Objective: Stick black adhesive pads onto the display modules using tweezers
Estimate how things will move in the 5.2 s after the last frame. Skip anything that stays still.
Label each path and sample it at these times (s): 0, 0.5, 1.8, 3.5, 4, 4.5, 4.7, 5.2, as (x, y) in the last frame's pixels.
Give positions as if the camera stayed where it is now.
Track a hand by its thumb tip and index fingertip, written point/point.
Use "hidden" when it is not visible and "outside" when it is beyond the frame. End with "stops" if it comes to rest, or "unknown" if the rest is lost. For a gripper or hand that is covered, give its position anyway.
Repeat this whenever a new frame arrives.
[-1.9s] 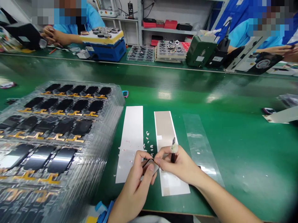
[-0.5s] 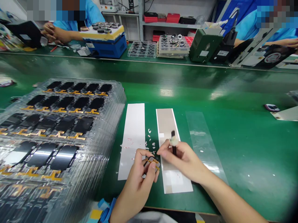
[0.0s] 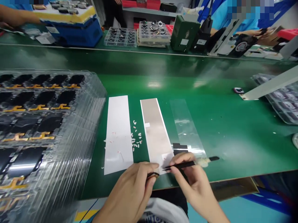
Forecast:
black tweezers with taped grip: (191, 164) (187, 167) (195, 160) (204, 159) (233, 159) (230, 163) (219, 164) (215, 163)
small display module with orange flex cable: (152, 175) (152, 169) (153, 157) (147, 157) (161, 167) (177, 178) (184, 175) (184, 172)
left hand: (152, 176)/(159, 171) (153, 170)/(157, 171) (151, 149)/(156, 153) (154, 153)/(149, 158) unknown
right hand: (174, 166)/(174, 165) (172, 169)/(173, 169) (177, 155)/(183, 158) (192, 155)/(192, 155) (222, 155)/(217, 154) (213, 159)/(213, 159) (200, 162)/(199, 160) (198, 163)/(199, 163)

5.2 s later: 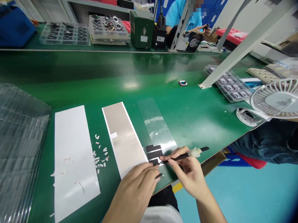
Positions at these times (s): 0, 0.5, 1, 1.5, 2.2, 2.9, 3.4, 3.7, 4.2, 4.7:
black tweezers with taped grip: (183, 156) (184, 155) (183, 154) (184, 156) (198, 157) (186, 170) (184, 184) (181, 183) (181, 181) (182, 180)
small display module with orange flex cable: (157, 176) (156, 173) (152, 168) (153, 168) (149, 167) (142, 167) (138, 172) (137, 172) (138, 169) (140, 168)
left hand: (157, 178)/(162, 176) (155, 175)/(161, 174) (153, 169)/(158, 168) (153, 169)/(157, 168) (152, 166)/(156, 166) (146, 169)/(149, 149) (141, 170)/(146, 146) (138, 171)/(145, 145) stops
right hand: (170, 161)/(171, 160) (172, 159)/(173, 160) (171, 158)/(173, 161) (171, 162)/(173, 164) (182, 158)/(186, 159) (169, 166)/(172, 169) (160, 175)/(165, 182) (159, 174)/(163, 181) (160, 172)/(165, 178) (160, 172)/(166, 178)

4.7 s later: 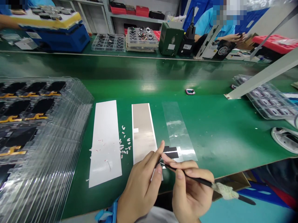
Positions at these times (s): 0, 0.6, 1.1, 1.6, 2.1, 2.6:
black tweezers with taped grip: (204, 181) (206, 187) (206, 186) (205, 183) (207, 186) (209, 188)

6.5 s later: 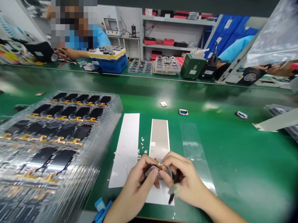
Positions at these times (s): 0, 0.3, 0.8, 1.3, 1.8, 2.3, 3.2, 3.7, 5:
black tweezers with taped grip: (174, 188) (171, 187) (164, 184) (158, 145) (171, 159) (172, 170) (170, 172) (202, 177) (216, 190)
small display module with orange flex cable: (155, 169) (152, 167) (150, 169) (146, 172) (143, 170) (144, 169) (144, 168) (155, 193) (158, 177)
left hand: (158, 167)/(158, 171) (156, 166)/(158, 171) (154, 166)/(158, 169) (149, 166)/(148, 173) (146, 165)/(147, 169) (144, 167)/(147, 168) (148, 166)/(147, 166) (157, 193)/(164, 186) (161, 176)/(162, 180)
right hand: (160, 172)/(164, 174) (164, 165)/(160, 164) (163, 161)/(157, 162) (143, 150)/(147, 155) (147, 166)/(152, 172) (149, 164)/(151, 171) (148, 165)/(155, 172) (187, 172)/(183, 175) (198, 182)/(201, 186)

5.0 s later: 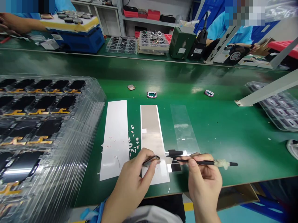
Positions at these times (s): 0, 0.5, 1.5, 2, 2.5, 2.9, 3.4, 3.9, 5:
black tweezers with taped grip: (206, 163) (190, 163) (192, 169) (188, 164) (220, 166) (212, 169) (210, 167) (229, 173) (220, 195)
small display module with orange flex cable: (151, 161) (151, 157) (150, 159) (145, 160) (161, 167) (174, 171) (174, 169) (168, 167) (165, 162)
left hand: (154, 160)/(155, 163) (148, 150)/(151, 154) (147, 151)/(149, 155) (151, 153)/(145, 158) (164, 164)/(165, 170) (177, 170)/(179, 175) (177, 168)/(177, 173) (175, 164)/(174, 168) (167, 161)/(175, 141)
right hand: (190, 159)/(192, 161) (174, 156)/(177, 160) (173, 159)/(177, 163) (173, 159)/(176, 163) (199, 164)/(202, 163) (191, 165)/(187, 165) (191, 165)/(188, 165) (209, 167)/(213, 169) (186, 174)/(197, 181)

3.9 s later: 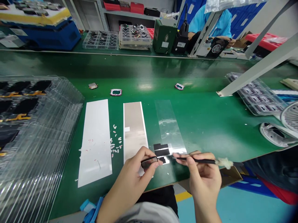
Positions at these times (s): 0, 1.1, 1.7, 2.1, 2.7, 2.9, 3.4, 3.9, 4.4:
black tweezers with taped grip: (205, 161) (189, 184) (187, 180) (186, 178) (187, 179) (187, 179) (187, 178) (186, 174) (187, 175)
small display module with orange flex cable: (149, 163) (145, 158) (146, 157) (146, 156) (147, 155) stops
left hand: (157, 159)/(156, 163) (148, 157)/(154, 137) (147, 158)/(152, 136) stops
right hand: (188, 157)/(192, 158) (161, 168)/(168, 174) (162, 165)/(167, 170) (163, 164)/(168, 169) (162, 164)/(168, 168) (162, 162)/(169, 168) (163, 163)/(168, 167) (164, 162)/(169, 167) (164, 160)/(169, 166)

